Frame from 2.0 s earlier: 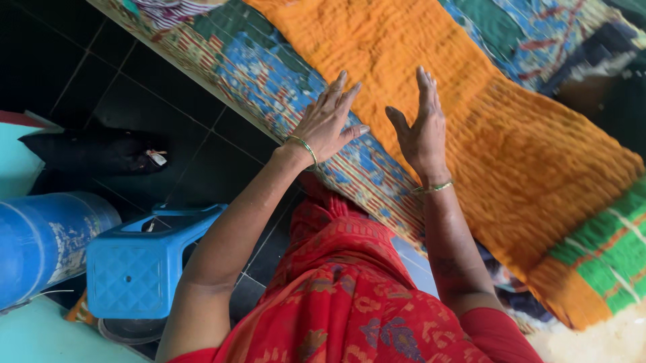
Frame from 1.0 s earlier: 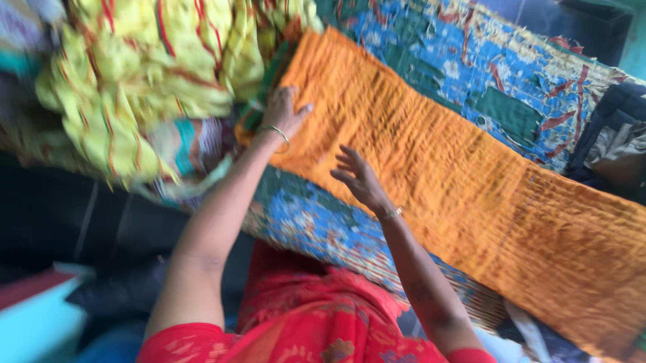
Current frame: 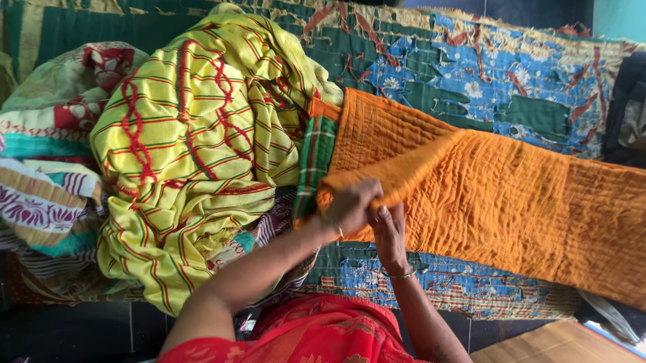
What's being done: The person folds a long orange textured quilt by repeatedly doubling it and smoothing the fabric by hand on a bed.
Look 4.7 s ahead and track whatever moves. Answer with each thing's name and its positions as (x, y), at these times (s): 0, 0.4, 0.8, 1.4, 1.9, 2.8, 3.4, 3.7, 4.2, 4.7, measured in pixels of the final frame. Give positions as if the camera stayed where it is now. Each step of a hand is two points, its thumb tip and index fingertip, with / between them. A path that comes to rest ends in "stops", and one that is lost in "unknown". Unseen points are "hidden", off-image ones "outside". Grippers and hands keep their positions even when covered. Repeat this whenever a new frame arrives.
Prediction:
orange quilt with green checked side: (500, 207) (501, 206) (506, 210) (508, 208) (492, 205) (484, 204) (483, 204) (479, 204) (482, 196) (480, 198)
left hand: (384, 212)/(379, 197) (352, 132)/(341, 123) (382, 165)/(386, 153) (326, 128)/(307, 111) (360, 196)/(360, 182) (312, 201)/(306, 194) (340, 158)/(342, 149) (354, 184)/(334, 153) (315, 228)/(314, 218) (299, 214)/(287, 202)
right hand: (382, 208)/(378, 199) (390, 207)/(392, 193) (403, 192)/(411, 178) (428, 214)/(426, 207) (443, 198)/(444, 194) (356, 163)/(367, 146) (343, 147)/(361, 131) (351, 135)/(355, 128) (344, 113)/(349, 105) (369, 146)/(379, 130)

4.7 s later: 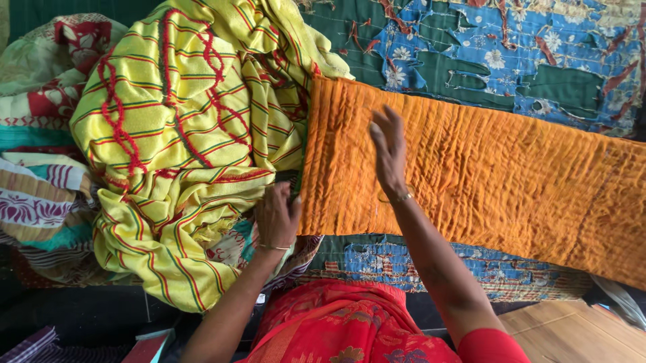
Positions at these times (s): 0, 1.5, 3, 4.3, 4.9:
orange quilt with green checked side: (495, 179) (540, 186) (508, 185) (556, 196) (563, 196)
left hand: (300, 199)/(287, 187) (381, 119)/(365, 82) (337, 155)/(316, 128) (445, 182)/(438, 152) (406, 241)/(433, 228)
right hand: (374, 126)/(385, 107) (423, 133)/(457, 105) (395, 185)/(430, 165) (425, 239)/(411, 231) (391, 179)/(396, 144)

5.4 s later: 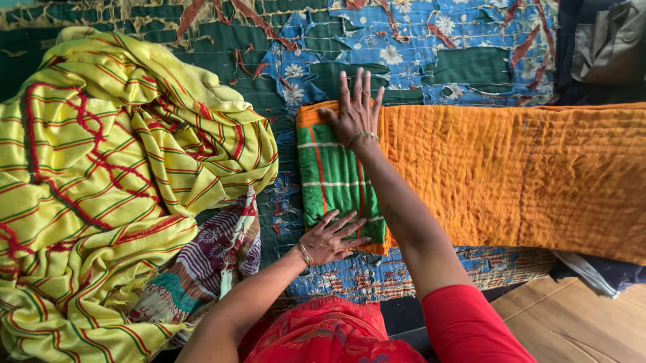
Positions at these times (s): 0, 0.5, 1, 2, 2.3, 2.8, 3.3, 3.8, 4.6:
orange quilt with green checked side: (495, 176) (502, 178) (511, 178) (546, 177) (546, 182) (557, 181) (545, 182) (550, 172) (553, 185)
left hand: (352, 254)/(371, 240) (353, 247)/(359, 224) (335, 194)/(305, 179) (443, 201)/(425, 158) (447, 199)/(443, 164) (438, 167)/(464, 141) (441, 166)/(453, 126) (410, 208)/(386, 174) (410, 196)/(382, 173)
right hand: (319, 107)/(345, 72) (344, 180)/(378, 151) (350, 240)/(381, 213) (425, 216)/(399, 211) (444, 244)/(426, 231) (412, 201)/(444, 185) (408, 223)/(441, 208) (421, 184)/(452, 161) (420, 211)/(459, 199)

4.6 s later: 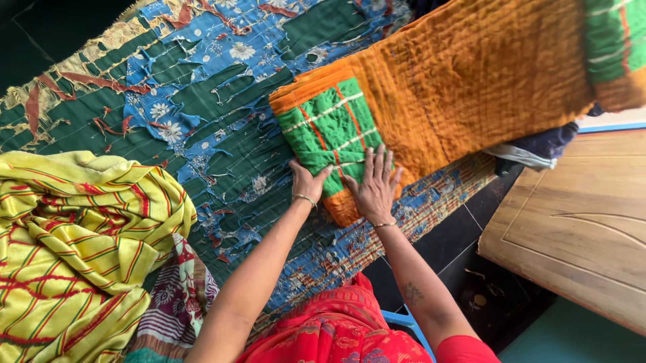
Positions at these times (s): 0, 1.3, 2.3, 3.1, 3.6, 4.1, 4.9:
orange quilt with green checked side: (454, 91) (480, 70) (515, 54) (535, 43) (520, 44) (510, 52) (519, 53)
left hand: (332, 166)/(301, 159) (323, 161)/(297, 152) (439, 118)/(415, 105) (454, 78)/(450, 59) (439, 69)/(436, 33) (397, 112)/(369, 115) (421, 116)/(396, 104)
right hand: (344, 177)/(371, 147) (324, 113)/(337, 69) (369, 83)/(357, 74) (446, 117)/(466, 86) (430, 129)/(447, 98) (643, 14)/outside outside

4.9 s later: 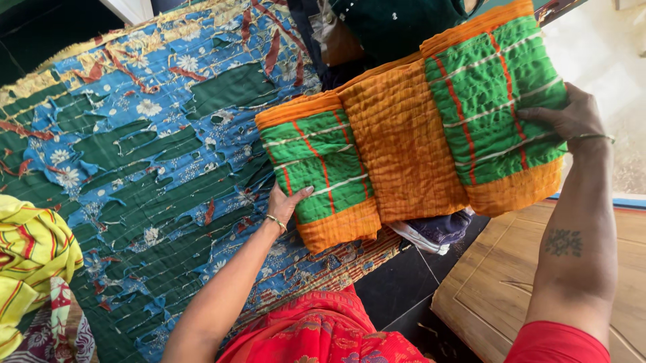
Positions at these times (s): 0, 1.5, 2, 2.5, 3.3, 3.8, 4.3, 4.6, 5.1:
orange quilt with green checked side: (404, 143) (188, 237) (180, 235) (180, 235) (180, 235) (180, 235) (190, 230) stops
left hand: (311, 190)/(297, 172) (105, 294)/(70, 288) (150, 234)/(118, 209) (152, 230)/(120, 203) (152, 226)/(119, 201) (239, 214)/(213, 190) (259, 148)/(216, 151) (273, 169)/(228, 156) (333, 235)/(321, 202)
right hand: (523, 114)/(533, 95) (295, 176)/(315, 157) (174, 235)/(175, 194) (163, 228)/(157, 193) (205, 291)/(203, 257) (300, 214)/(319, 187) (302, 262)/(287, 228) (307, 234)/(294, 212) (232, 163)/(215, 121)

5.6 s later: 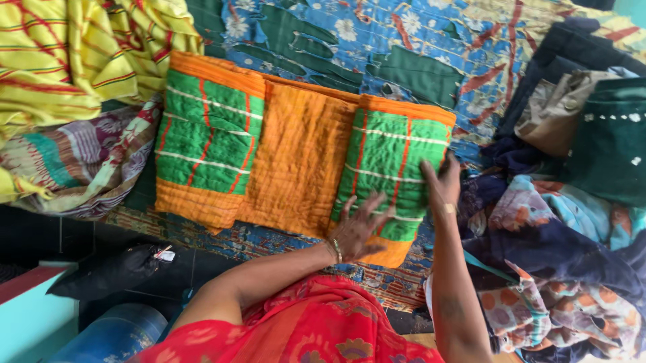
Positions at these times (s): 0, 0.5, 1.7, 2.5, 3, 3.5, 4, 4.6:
orange quilt with green checked side: (300, 158) (290, 160) (244, 145) (246, 147) (234, 145) (235, 146) (243, 146) (245, 143)
left hand: (388, 245)/(392, 203) (346, 148)/(352, 134) (263, 150)/(256, 132) (225, 117)/(205, 83) (214, 152)/(184, 115) (227, 211)/(232, 194) (230, 217)/(230, 204) (228, 216)/(228, 213)
right hand: (421, 161)/(451, 150) (356, 214)/(382, 191) (258, 137)/(259, 103) unknown

